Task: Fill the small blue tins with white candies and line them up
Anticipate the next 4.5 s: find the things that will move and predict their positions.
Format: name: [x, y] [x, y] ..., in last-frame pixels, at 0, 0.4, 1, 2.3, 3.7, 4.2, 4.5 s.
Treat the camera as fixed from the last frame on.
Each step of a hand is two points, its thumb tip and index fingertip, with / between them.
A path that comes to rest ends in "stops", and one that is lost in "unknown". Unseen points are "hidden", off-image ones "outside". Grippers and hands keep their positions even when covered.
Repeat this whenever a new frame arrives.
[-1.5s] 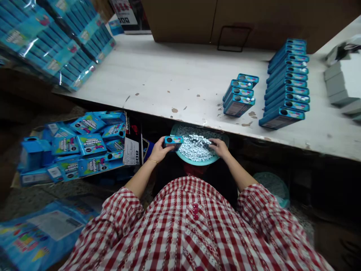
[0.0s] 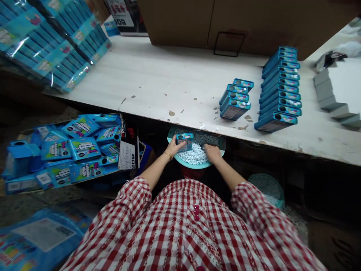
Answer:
narrow metal scoop: [203, 147] [199, 144] [200, 137] [199, 145] [205, 146] [201, 143] [197, 138]
small blue tin: [184, 140] [177, 139] [184, 140] [177, 135] [182, 139] [175, 138] [179, 141]
left hand: [185, 142]/[182, 138] [178, 143]/[174, 136] [189, 144]/[187, 135] [178, 140]/[174, 133] [184, 142]/[181, 136] [177, 142]/[172, 135] [185, 144]/[183, 136]
right hand: [208, 150]/[206, 148] [208, 149]/[206, 145] [210, 141]/[206, 137] [206, 150]/[205, 144] [210, 151]/[209, 147] [209, 149]/[207, 143] [209, 143]/[204, 138]

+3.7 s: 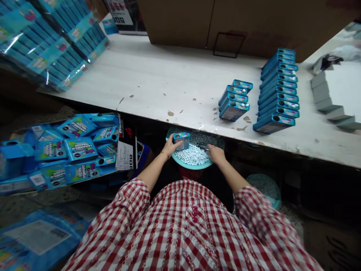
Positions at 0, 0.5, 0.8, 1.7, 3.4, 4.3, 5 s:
narrow metal scoop: [204, 147] [200, 144] [196, 138] [225, 153] [211, 148] [200, 143] [200, 141]
small blue tin: [181, 140] [174, 138] [180, 140] [231, 122] [232, 119] stops
small blue tin: [81, 148] [81, 148] [81, 148] [81, 148] [162, 182] [169, 149] [186, 142]
left hand: [183, 142]/[179, 136] [176, 143]/[171, 135] [184, 145]/[182, 137] [229, 127]/[227, 116] [157, 179]/[161, 175] [170, 158]/[166, 149] [189, 148]/[190, 138]
right hand: [209, 152]/[207, 147] [208, 150]/[205, 144] [208, 144]/[203, 139] [233, 162]/[230, 155] [217, 152]/[216, 146] [204, 147]/[202, 142] [211, 144]/[206, 140]

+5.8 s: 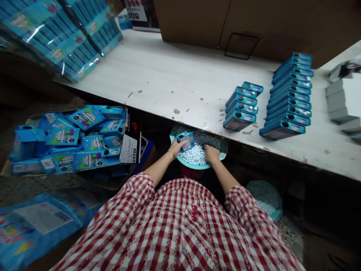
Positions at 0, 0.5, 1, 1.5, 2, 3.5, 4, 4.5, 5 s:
narrow metal scoop: [204, 148] [203, 142] [205, 138] [209, 138] hidden [205, 138] [203, 147] [204, 141] [198, 141]
small blue tin: [186, 140] [178, 138] [189, 139] [190, 138] [189, 140] [188, 138] [189, 140] [184, 139] [189, 140]
left hand: [187, 141]/[184, 137] [180, 141]/[177, 134] [191, 144]/[192, 135] [190, 143]/[189, 135] [190, 142]/[187, 137] [188, 144]/[188, 135] [190, 142]/[187, 136] [185, 144]/[184, 136] [187, 145]/[189, 137]
right hand: [207, 152]/[206, 148] [211, 150]/[209, 144] [214, 142]/[210, 138] [221, 145]/[217, 141] unknown

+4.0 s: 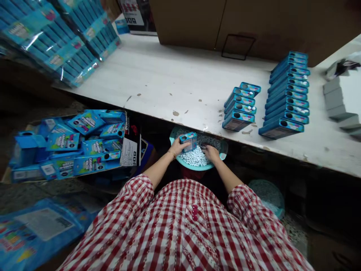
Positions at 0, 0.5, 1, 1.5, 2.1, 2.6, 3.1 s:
narrow metal scoop: [203, 148] [203, 142] [198, 142] [208, 151] [205, 149] [208, 149] [214, 152]
small blue tin: [188, 141] [183, 140] [187, 142] [182, 144] [185, 144] [184, 144] [242, 131]
left hand: [189, 143]/[186, 137] [184, 145]/[183, 137] [187, 147]/[188, 138] [182, 149]/[181, 140] [184, 149]/[185, 140] [179, 149]/[182, 140] [233, 137]/[230, 125]
right hand: [203, 150]/[202, 146] [211, 148]/[207, 142] [207, 145]/[204, 143] [212, 154]/[210, 149] [212, 154]/[207, 147] [217, 154]/[213, 148] [225, 161]/[220, 155]

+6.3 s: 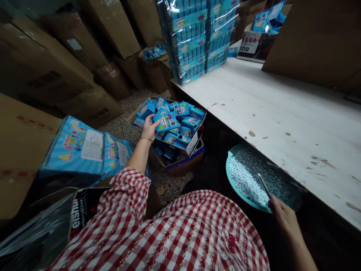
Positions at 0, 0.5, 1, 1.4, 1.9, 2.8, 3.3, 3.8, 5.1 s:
narrow metal scoop: [265, 186] [272, 192] [260, 180] [270, 177] [276, 174] [282, 177] [266, 188] [270, 177] hidden
small blue tin: [164, 119] [215, 185] [224, 174] [254, 163] [262, 168] [269, 171] [257, 166] [256, 158] [260, 169]
left hand: [164, 122]/[159, 116] [209, 180]/[211, 178] [212, 178]/[212, 170] [244, 169]/[243, 159] [253, 174]/[259, 166] [256, 175]/[264, 168] [249, 167]/[244, 161] [243, 163]/[241, 154] [253, 169]/[248, 164]
right hand: [271, 198]/[265, 197] [283, 205]/[282, 198] [257, 182]/[257, 179] [277, 189]/[273, 181] [290, 184]/[286, 179] [296, 183]/[291, 182] [270, 194]/[269, 192] [279, 190]/[278, 183] unknown

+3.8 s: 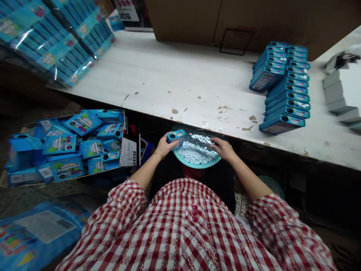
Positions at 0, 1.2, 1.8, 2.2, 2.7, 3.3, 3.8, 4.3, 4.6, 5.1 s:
narrow metal scoop: [203, 139] hidden [202, 137] [197, 136] [204, 135] [200, 143] [199, 136] [200, 135] [205, 133] [197, 124]
small blue tin: [176, 137] [188, 142] [184, 136] [186, 138] [187, 136] [182, 138] [185, 138] [186, 138] stops
left hand: [179, 142]/[175, 134] [189, 141]/[186, 138] [185, 142]/[184, 133] [188, 143]/[190, 134] [188, 142]/[187, 133] [186, 140]/[183, 135] [188, 143]/[188, 133] [187, 143]/[188, 134] [188, 144]/[188, 134] [191, 144]/[188, 134]

